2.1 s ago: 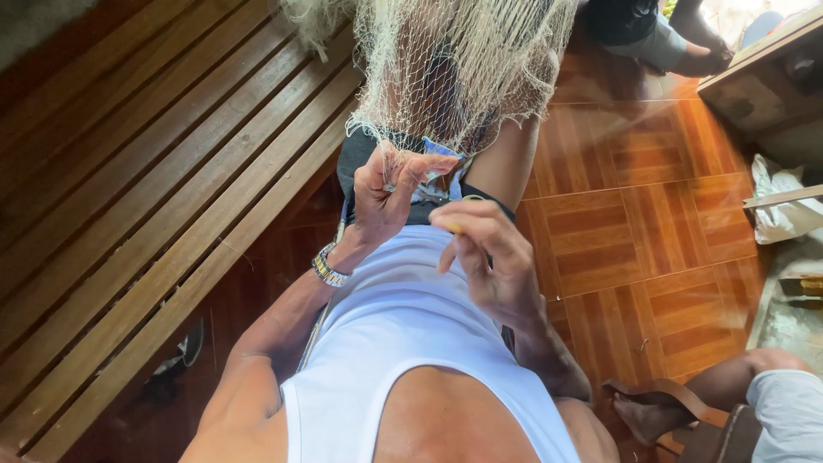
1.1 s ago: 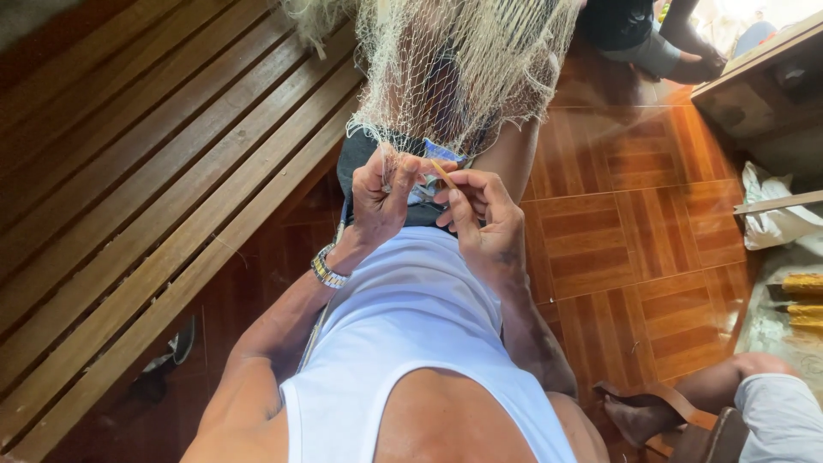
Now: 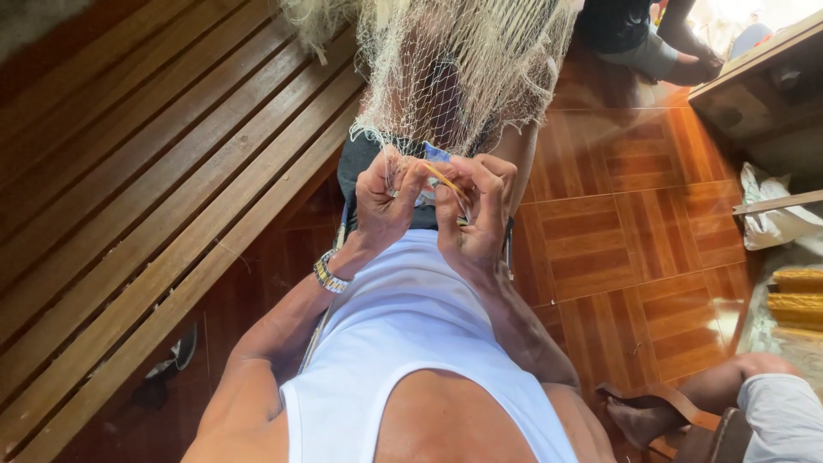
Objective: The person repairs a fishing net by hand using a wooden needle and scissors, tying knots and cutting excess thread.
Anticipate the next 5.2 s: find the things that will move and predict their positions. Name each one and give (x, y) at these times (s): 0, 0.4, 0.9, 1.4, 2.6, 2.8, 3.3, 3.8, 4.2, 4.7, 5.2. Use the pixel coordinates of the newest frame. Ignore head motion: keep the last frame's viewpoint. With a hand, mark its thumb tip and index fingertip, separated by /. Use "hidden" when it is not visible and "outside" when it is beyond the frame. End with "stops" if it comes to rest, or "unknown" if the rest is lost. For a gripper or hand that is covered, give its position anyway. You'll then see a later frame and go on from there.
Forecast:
wooden netting needle: (446, 183) (447, 186) (490, 150) (617, 149) (660, 260) (611, 298) (595, 291) (597, 228) (471, 166) (468, 163) (456, 160)
left hand: (422, 163)/(416, 185) (427, 173)/(411, 194) (435, 177)/(428, 194) (418, 176)/(404, 189) (438, 170)/(426, 180) (459, 175)/(442, 153) (438, 154)/(407, 170) (420, 152)/(432, 175) (419, 151)/(432, 177) (422, 153)/(424, 183) (424, 151)/(432, 176)
right hand: (445, 188)/(458, 158) (434, 174)/(433, 156) (521, 149)/(510, 134) (672, 142)/(655, 128) (701, 277)/(703, 271) (637, 329)/(647, 327) (605, 348)/(624, 355) (579, 241)/(579, 233) (487, 181)/(457, 164) (471, 163)/(451, 151) (454, 159)/(443, 153)

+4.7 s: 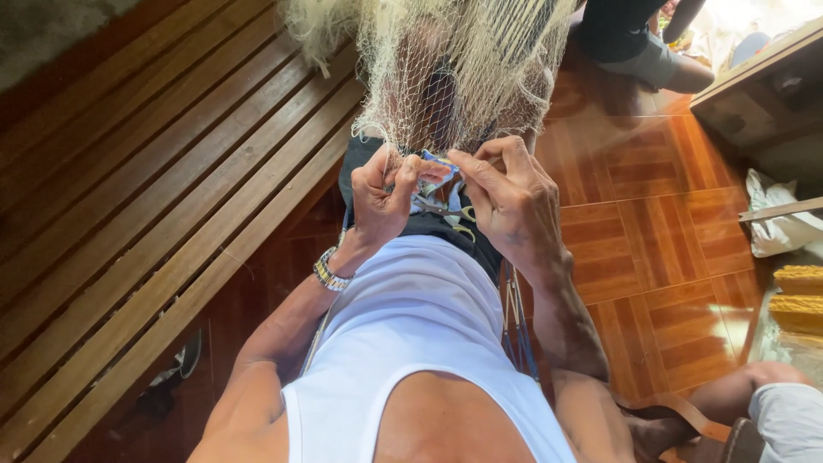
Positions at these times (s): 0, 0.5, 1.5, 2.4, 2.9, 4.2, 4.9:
wooden netting needle: (463, 168) (452, 166) (442, 172) (513, 223) (544, 200) (458, 246) (459, 254)
left hand: (418, 159)/(421, 189) (421, 158)/(429, 182) (436, 170)/(431, 189) (425, 170)/(433, 177) (411, 167)/(436, 172) (432, 162)/(441, 171) (440, 164)/(433, 151)
right hand: (466, 168)/(447, 158) (449, 165)/(438, 160) (436, 170)/(434, 162) (536, 260)/(543, 242) (509, 183)/(513, 162) (432, 227)/(420, 225) (433, 227)/(415, 222)

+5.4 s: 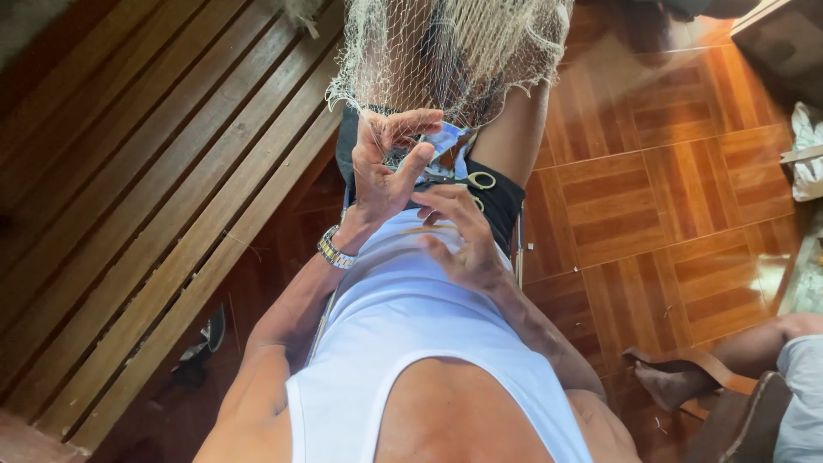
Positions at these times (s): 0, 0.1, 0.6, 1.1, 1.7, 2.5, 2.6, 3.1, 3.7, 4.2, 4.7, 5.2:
white fishing net: (446, 59) (448, 62) (446, 60) (440, 62) (430, 62) (429, 51) (428, 53) (428, 56) stops
wooden netting needle: (435, 229) (410, 229) stops
scissors with pale yellow handles: (460, 183) (460, 183) (455, 183) (452, 184) (498, 200) (441, 197) (440, 195) (437, 193) (441, 183) (439, 179) (439, 178) (455, 161)
left hand: (435, 143)/(427, 122) (420, 146)/(420, 126) (410, 155)/(420, 128) (399, 162)/(411, 125) (361, 146)/(410, 124) (362, 149)/(429, 124) (361, 147)/(427, 121) (364, 144)/(427, 119) (359, 144)/(433, 122) stops
right hand: (419, 239)/(416, 196) (439, 230)/(433, 191) (471, 188)/(470, 172) (468, 209)/(458, 184) (513, 234)/(508, 199) (454, 229)/(438, 193) (452, 228)/(435, 192) (453, 229)/(433, 194) (456, 218)/(436, 182) (452, 211)/(435, 178) (446, 210)/(441, 179) (464, 182)/(472, 150)

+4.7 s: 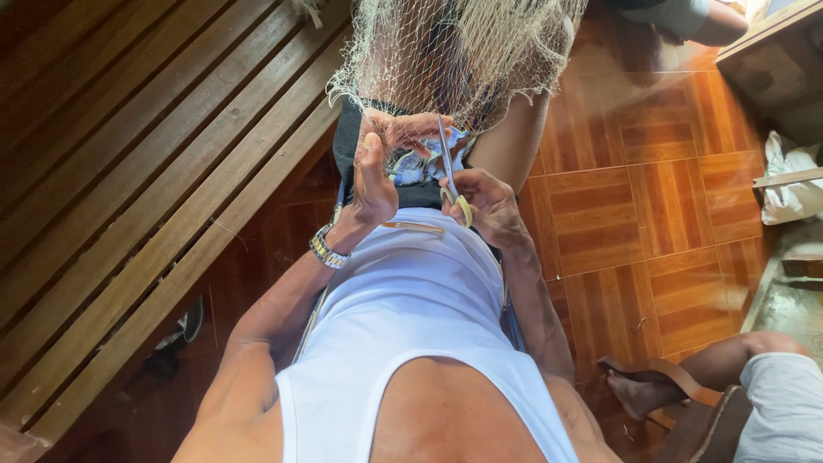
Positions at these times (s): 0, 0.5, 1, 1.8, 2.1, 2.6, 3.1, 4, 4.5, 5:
white fishing net: (450, 57) (451, 59) (445, 61) (442, 65) (440, 66) (443, 61) (439, 64) (435, 73) (438, 62) (452, 41)
wooden netting needle: (413, 228) (413, 228) (413, 228) (413, 228) (413, 228) (413, 228) (413, 228) (413, 228) (458, 193) (482, 157)
scissors with pale yellow handles: (450, 179) (470, 163) (460, 183) (438, 186) stops
left hand: (371, 138)/(447, 123) (369, 141)/(444, 123) (362, 135)/(436, 121) (358, 135)/(429, 116) (355, 135)/(428, 118) (356, 136)/(426, 117) (358, 136)/(432, 122) (355, 130)/(418, 119) (384, 136)/(415, 127) (392, 133)/(380, 130)
right hand: (449, 211)/(446, 179) (470, 184)/(482, 152) (468, 205)/(474, 176) (447, 206)/(451, 194) (455, 208)/(457, 191) (426, 159)/(445, 166) (468, 133)/(467, 127) (439, 195)/(436, 188) (440, 205)/(430, 203) (468, 154)/(430, 145)

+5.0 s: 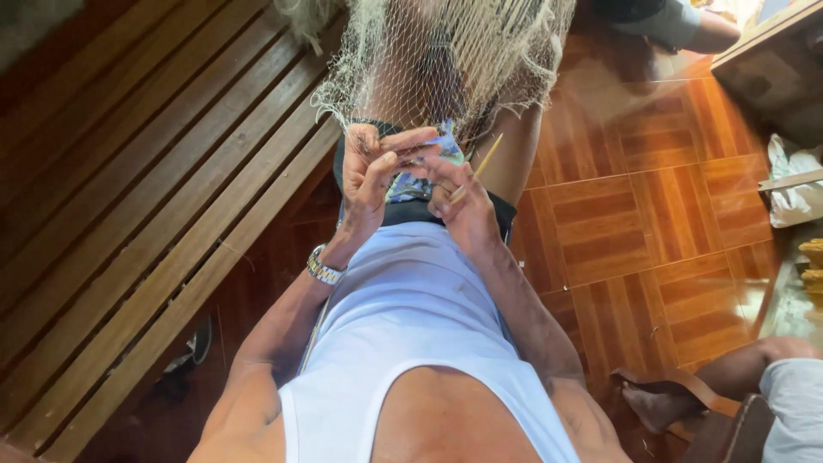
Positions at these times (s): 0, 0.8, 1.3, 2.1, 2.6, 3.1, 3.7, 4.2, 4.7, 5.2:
white fishing net: (444, 63) (454, 43) (455, 42) (459, 44) (464, 59) (466, 64) (470, 73) (486, 61) (539, 66) (469, 61)
wooden netting needle: (477, 170) (487, 201) (494, 197) (510, 198) (567, 213) (578, 210) (595, 209) (653, 198) (815, 171) (692, 182)
left hand: (390, 151)/(379, 149) (378, 147)/(397, 162) (383, 152)/(412, 152) (392, 163)/(419, 125) (342, 126)/(362, 127) (335, 121)/(344, 114) (309, 128)/(300, 92) (333, 123)/(354, 150) (379, 153)/(388, 167) (389, 160)/(393, 166)
right hand: (466, 168)/(429, 161) (474, 191)/(427, 214) (483, 187)/(442, 217) (499, 186)/(457, 179) (551, 192)/(533, 187) (564, 190)/(548, 180) (586, 187)/(573, 176) (648, 174)/(642, 152) (812, 132)/outside (546, 128)/(538, 126)

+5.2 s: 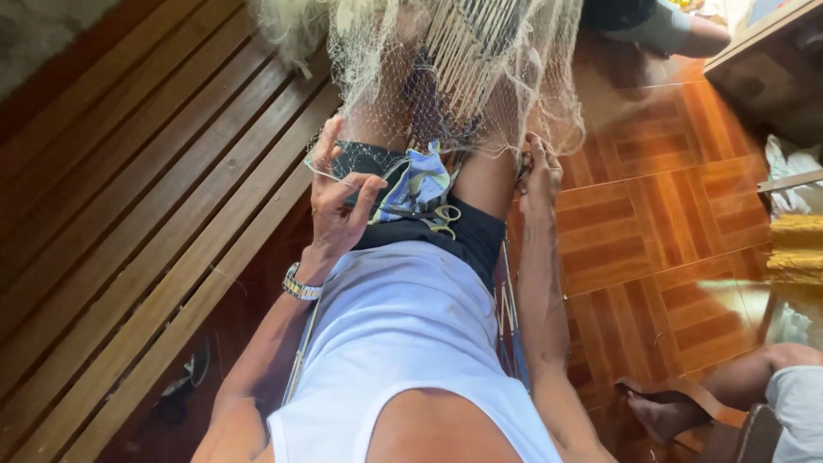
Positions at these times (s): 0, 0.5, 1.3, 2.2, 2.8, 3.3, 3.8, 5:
white fishing net: (457, 77) (451, 91) (471, 82) (457, 98) (440, 81) (423, 74) (455, 73) (463, 96)
wooden netting needle: (684, 189) (590, 200) (519, 192) (638, 229) (639, 203) (688, 185) (719, 133) (492, 196)
left hand: (378, 178)/(383, 184) (372, 184)/(379, 192) (405, 227)/(424, 212) (236, 88)/(266, 83) (160, 97)/(174, 67) (23, 57)/(56, 29) (208, 111)/(200, 96) (425, 233)/(403, 232)
right hand: (538, 138)/(531, 136) (571, 192)/(559, 191) (497, 198)/(484, 177) (625, 215)/(644, 187) (638, 187)/(650, 168) (695, 165)/(704, 147) (695, 115)/(723, 100) (482, 200)/(442, 215)

